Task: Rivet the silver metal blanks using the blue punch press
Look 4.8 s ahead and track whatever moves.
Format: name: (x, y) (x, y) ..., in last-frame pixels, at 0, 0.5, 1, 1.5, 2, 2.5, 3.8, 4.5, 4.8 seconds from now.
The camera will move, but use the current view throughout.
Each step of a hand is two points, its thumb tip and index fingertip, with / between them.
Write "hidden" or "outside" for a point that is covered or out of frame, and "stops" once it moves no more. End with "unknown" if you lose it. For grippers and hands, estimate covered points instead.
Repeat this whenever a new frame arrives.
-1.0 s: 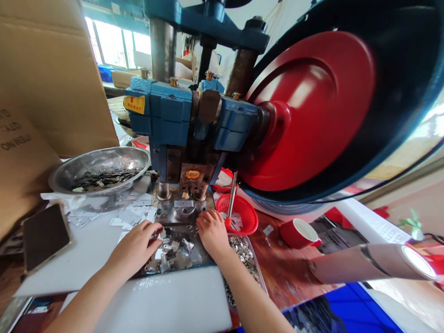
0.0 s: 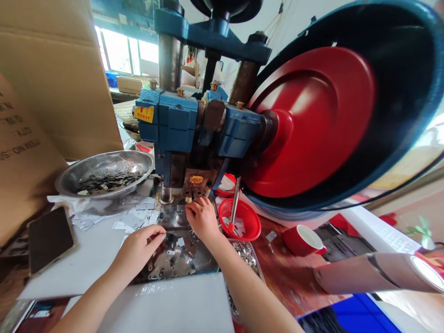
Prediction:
left hand: (161, 234)/(164, 235) (180, 204)/(181, 204) (181, 205)/(181, 204) (169, 203)/(169, 201) (139, 210)/(140, 206) (126, 240)/(124, 233) (163, 221)/(164, 217) stops
right hand: (188, 207)/(185, 209) (192, 212)/(188, 206) (188, 216)/(185, 209) (221, 214)/(210, 213) (228, 218)/(216, 212) (206, 204)/(207, 208) (191, 209)/(185, 208) (193, 214)/(187, 213) (196, 224)/(193, 226)

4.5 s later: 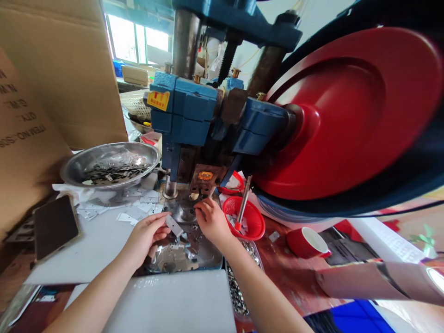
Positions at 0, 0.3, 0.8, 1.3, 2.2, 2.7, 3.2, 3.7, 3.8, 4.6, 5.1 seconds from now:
silver metal blank: (174, 226) (173, 225) (180, 229) (189, 217) (193, 201) (191, 204) stops
left hand: (166, 218)/(168, 213) (166, 218)/(167, 212) (170, 233)/(178, 219) (185, 213)/(185, 214) (187, 200)/(194, 196) (176, 200)/(179, 195) (166, 236)/(166, 237) (170, 224)/(176, 220) (171, 221)/(176, 216) (185, 199)/(184, 199) (185, 200)/(187, 200)
right hand: (199, 210)/(193, 209) (202, 221)/(199, 223) (190, 230)/(193, 223) (195, 215)/(196, 215) (196, 202)/(196, 199) (201, 203)/(201, 199) (211, 216)/(206, 214) (208, 218)/(203, 220) (205, 210)/(201, 212) (191, 212)/(189, 203) (193, 211)/(192, 204)

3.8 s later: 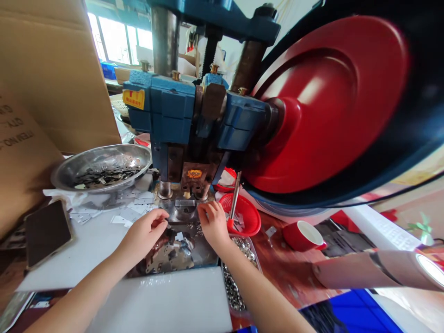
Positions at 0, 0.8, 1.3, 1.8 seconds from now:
left hand: (164, 221)/(169, 215) (178, 198)/(178, 198) (179, 199)/(180, 200) (176, 197)/(176, 195)
right hand: (199, 208)/(195, 210) (184, 211)/(182, 202) (186, 210)/(185, 203) (205, 207)/(200, 205)

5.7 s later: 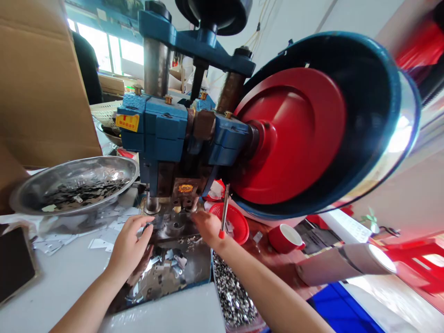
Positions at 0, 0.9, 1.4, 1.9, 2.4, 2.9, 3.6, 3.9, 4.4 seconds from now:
left hand: (151, 225)/(154, 219) (151, 226)/(151, 219) (151, 226)/(151, 220) (151, 226)/(151, 220) (149, 226)/(151, 218) (154, 230)/(156, 223) (173, 266)/(183, 254) (75, 239)/(84, 227) (58, 249)/(79, 230)

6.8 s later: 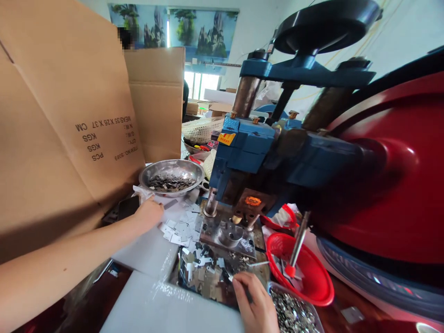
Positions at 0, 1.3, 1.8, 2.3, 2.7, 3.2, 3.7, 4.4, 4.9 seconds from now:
silver metal blank: hidden (170, 204) (170, 204) (170, 204) (173, 203) (189, 214) (217, 237) stops
black smartphone: (128, 208) (122, 221) (125, 212) (129, 210) stops

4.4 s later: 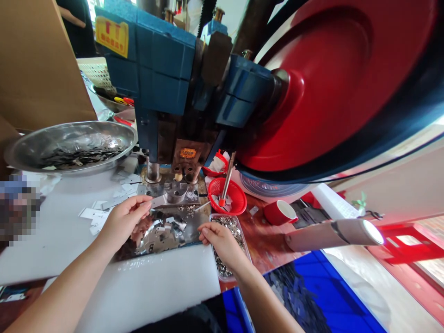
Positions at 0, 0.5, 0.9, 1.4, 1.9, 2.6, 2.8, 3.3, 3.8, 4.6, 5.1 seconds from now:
silver metal blank: (159, 201) (159, 202) (160, 202) (159, 202) (159, 202) (160, 207) (162, 208) (175, 222) (176, 227) hidden hidden
left hand: (151, 203)/(150, 199) (152, 204)/(150, 201) (154, 203)/(151, 201) (152, 203)/(150, 200) (152, 202)/(150, 200) (154, 204)/(155, 199) (153, 204)/(155, 197) (160, 226)/(171, 208) (172, 227)/(175, 229) (165, 219)/(169, 221) (163, 213)/(165, 212)
right hand: (202, 229)/(197, 231) (204, 229)/(199, 229) (210, 226)/(206, 225) (206, 228)/(200, 229) (192, 249)/(188, 253) (185, 239)/(183, 237) (192, 231)/(186, 232) (188, 228)/(179, 225) (189, 229)/(181, 223) (191, 206)/(189, 211) (178, 183)/(177, 185)

